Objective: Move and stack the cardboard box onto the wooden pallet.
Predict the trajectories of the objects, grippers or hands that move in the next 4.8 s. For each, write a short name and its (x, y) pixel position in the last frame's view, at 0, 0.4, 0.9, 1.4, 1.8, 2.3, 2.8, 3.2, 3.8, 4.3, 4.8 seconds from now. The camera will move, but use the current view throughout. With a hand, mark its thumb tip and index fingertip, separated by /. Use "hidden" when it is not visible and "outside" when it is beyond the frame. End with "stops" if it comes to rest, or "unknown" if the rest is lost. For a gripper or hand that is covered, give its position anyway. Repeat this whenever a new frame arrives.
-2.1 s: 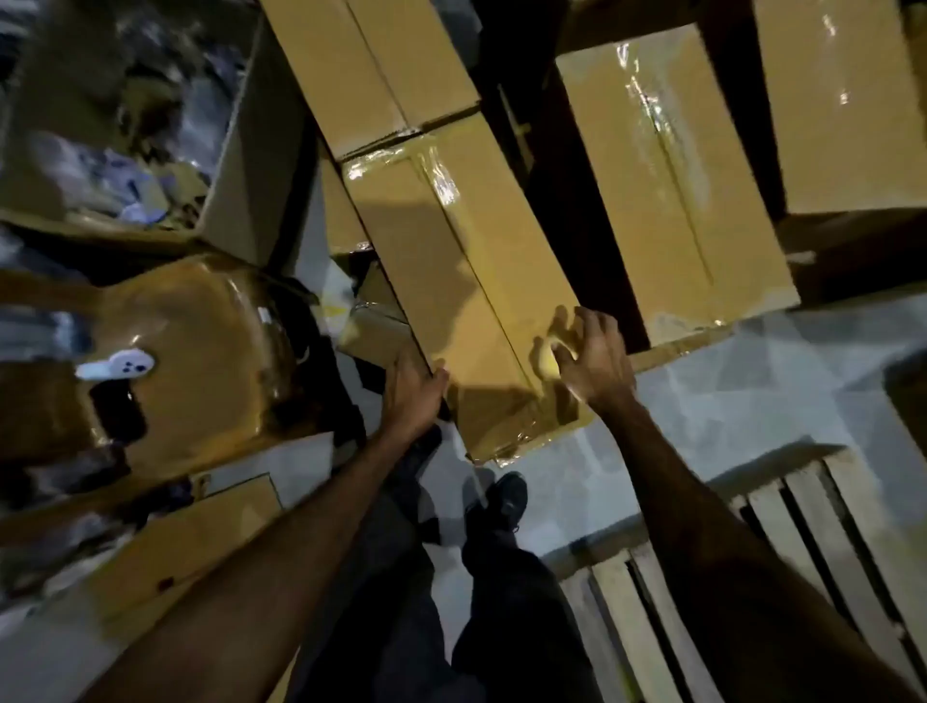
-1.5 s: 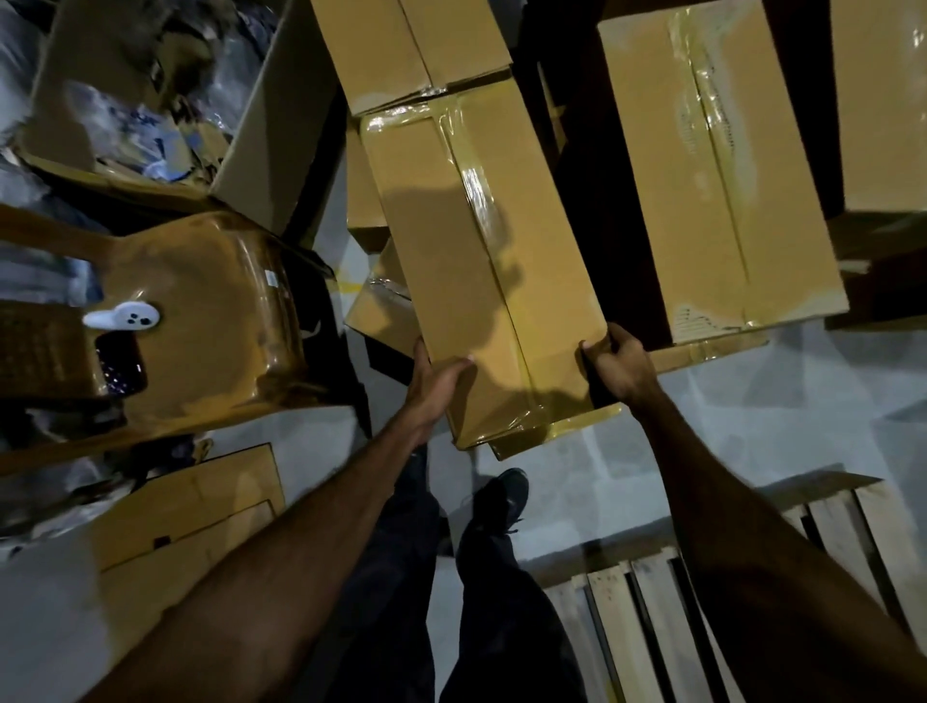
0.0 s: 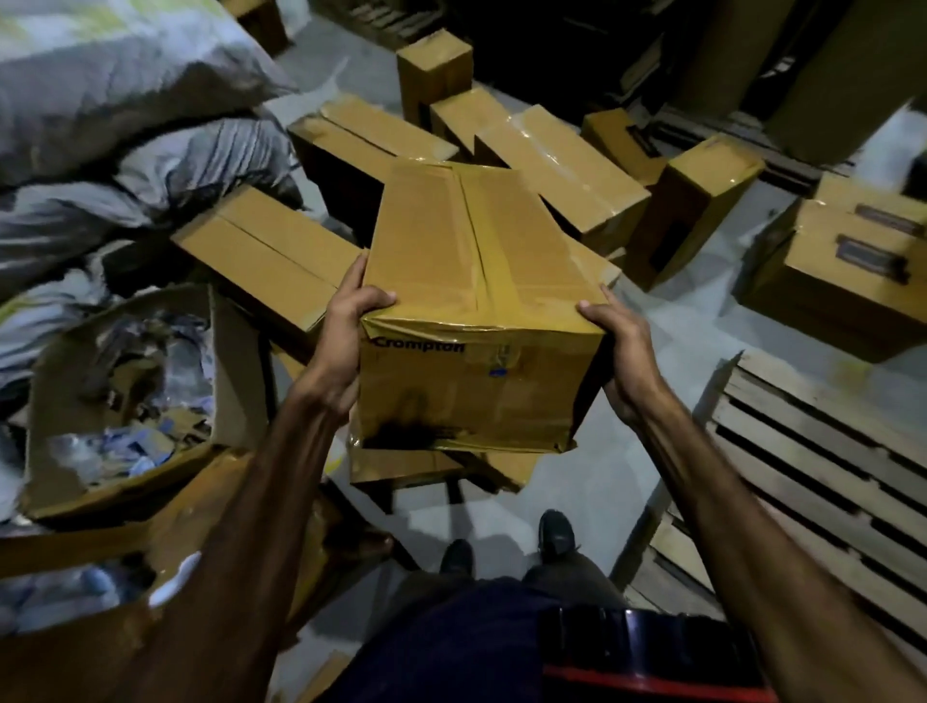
Crompton cardboard box with yellow tape: (478, 290) (615, 271) outside outside outside outside outside outside outside outside outside
left hand: (390, 300)/(389, 256) (513, 275)/(511, 213) outside outside outside outside outside outside outside outside outside
right hand: (577, 292)/(593, 272) (747, 325)/(755, 288) outside outside outside outside outside outside outside outside outside

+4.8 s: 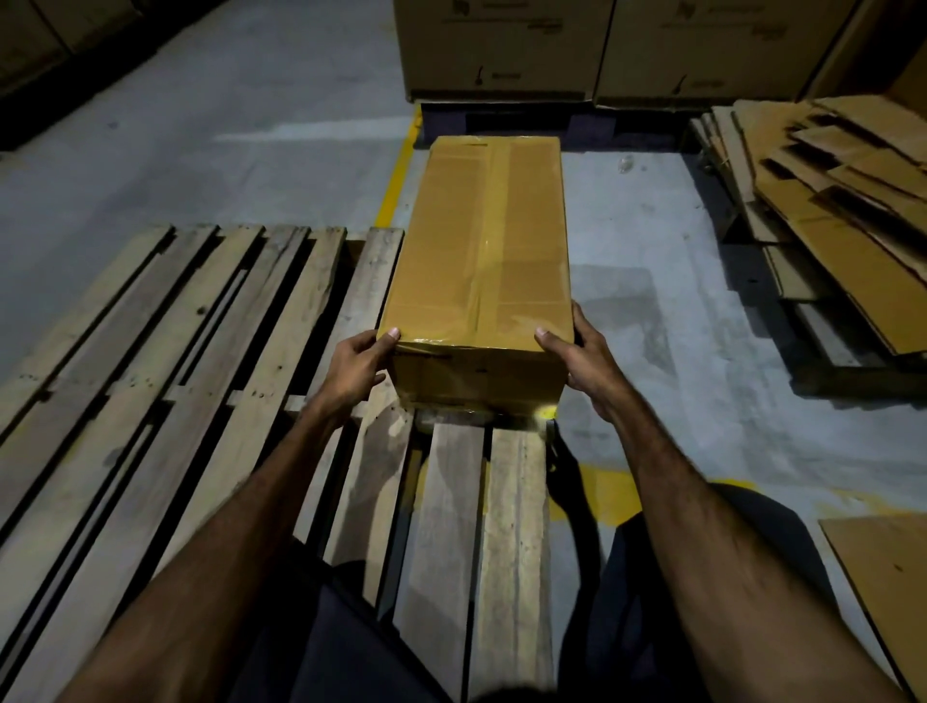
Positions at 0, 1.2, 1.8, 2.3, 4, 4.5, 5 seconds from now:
Crompton cardboard box with yellow tape: (482, 268) (477, 272) (475, 271) (470, 273) (445, 284) stops
left hand: (395, 326)/(403, 341) (390, 328)/(394, 338) (389, 333)/(394, 351) (386, 335)/(385, 360) (569, 310)/(538, 258) (568, 312)/(538, 259) (574, 307)/(539, 259)
right hand: (534, 325)/(556, 297) (530, 328)/(554, 299) (528, 334)/(551, 303) (525, 331)/(553, 307) (545, 323)/(531, 337) unknown

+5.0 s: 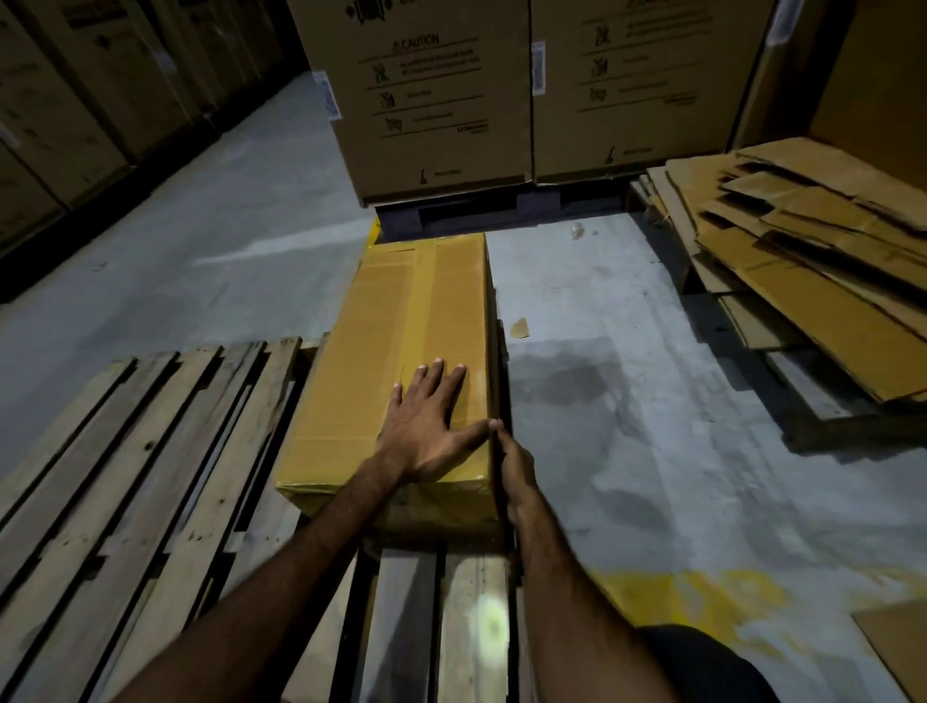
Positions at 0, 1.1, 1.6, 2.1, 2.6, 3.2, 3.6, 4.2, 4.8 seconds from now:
left hand: (493, 414)/(460, 361) (460, 458)/(447, 419) (214, 547)/(230, 488) unknown
right hand: (491, 427)/(483, 445) (499, 403)/(488, 433) (433, 518)/(486, 515) unknown

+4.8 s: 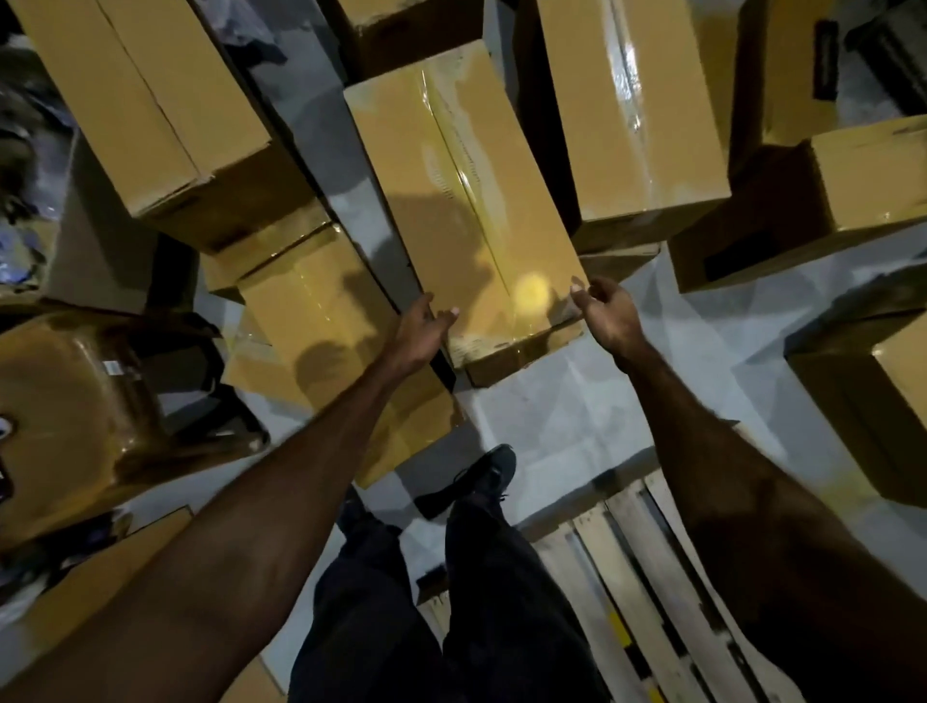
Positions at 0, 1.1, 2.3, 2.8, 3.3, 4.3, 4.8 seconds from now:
Crompton cardboard box with scuffed, torn top: (463, 203) (477, 209) (337, 512) outside outside outside outside
left hand: (458, 306)/(431, 293) (446, 330)/(431, 302) (117, 581)/(133, 508) outside outside outside outside
right hand: (572, 281)/(582, 285) (571, 293)/(590, 284) (347, 662)/(399, 676) outside outside outside outside

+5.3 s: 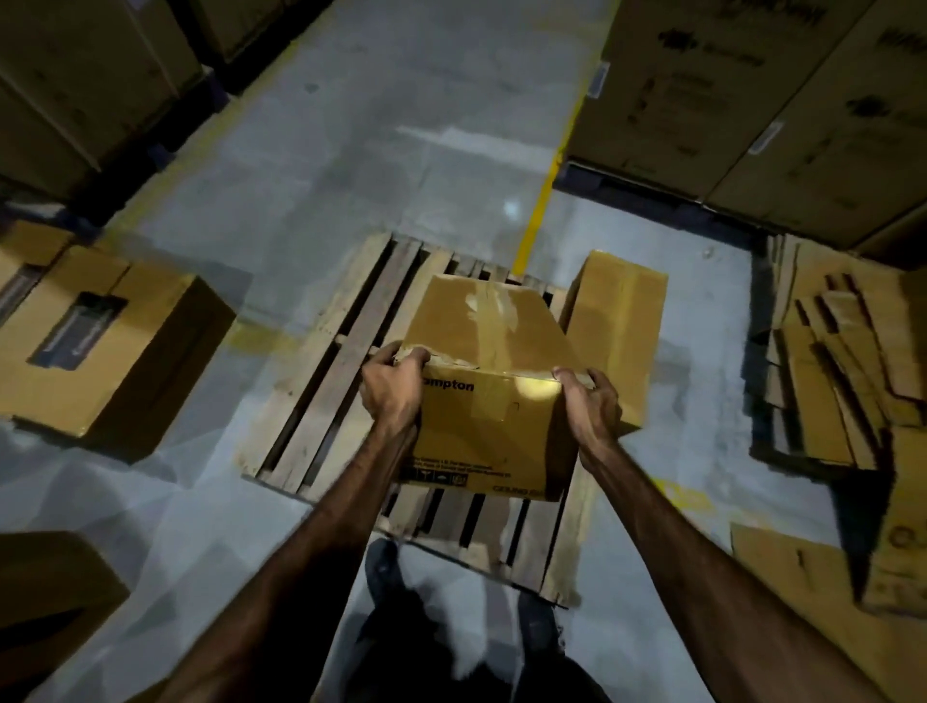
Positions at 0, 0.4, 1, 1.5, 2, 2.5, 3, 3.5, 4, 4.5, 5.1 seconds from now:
Crompton cardboard box with scuffed, torn top: (488, 380) (477, 334) (502, 319) (513, 318) (516, 323) (517, 324) (522, 318) stops
left hand: (428, 348)/(411, 342) (419, 326)/(405, 310) (446, 360)/(440, 338) (457, 363)/(456, 342) (457, 371)/(460, 349) (454, 372)/(455, 354) (460, 367)/(461, 349) (460, 365)/(464, 347) (462, 361)/(464, 344) stops
right hand: (561, 364)/(585, 364) (533, 344)/(562, 344) (522, 384)/(549, 376) (528, 381)/(553, 370) (527, 394)/(546, 380) (530, 398)/(532, 407) (532, 399)/(537, 400) (536, 397)/(541, 400) stops

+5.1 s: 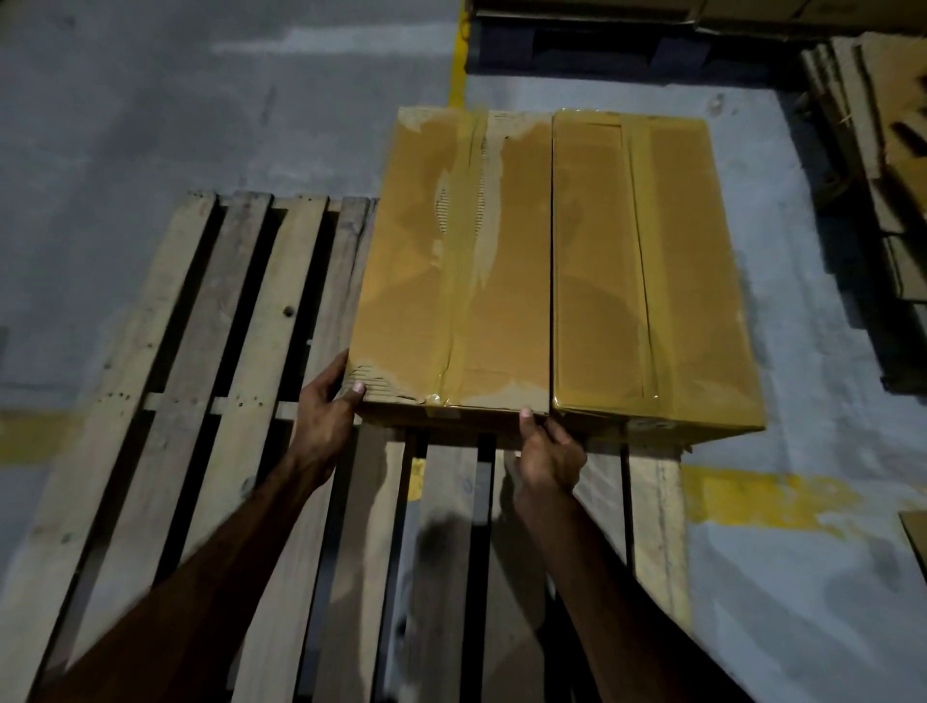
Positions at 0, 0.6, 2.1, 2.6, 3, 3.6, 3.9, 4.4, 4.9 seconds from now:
left hand: (355, 386)/(351, 348) (360, 384)/(360, 359) (377, 416)/(359, 390) (437, 575)/(403, 512) unknown
right hand: (524, 409)/(544, 417) (528, 419)/(542, 421) (575, 461)/(559, 395) (631, 589)/(635, 515) outside unknown

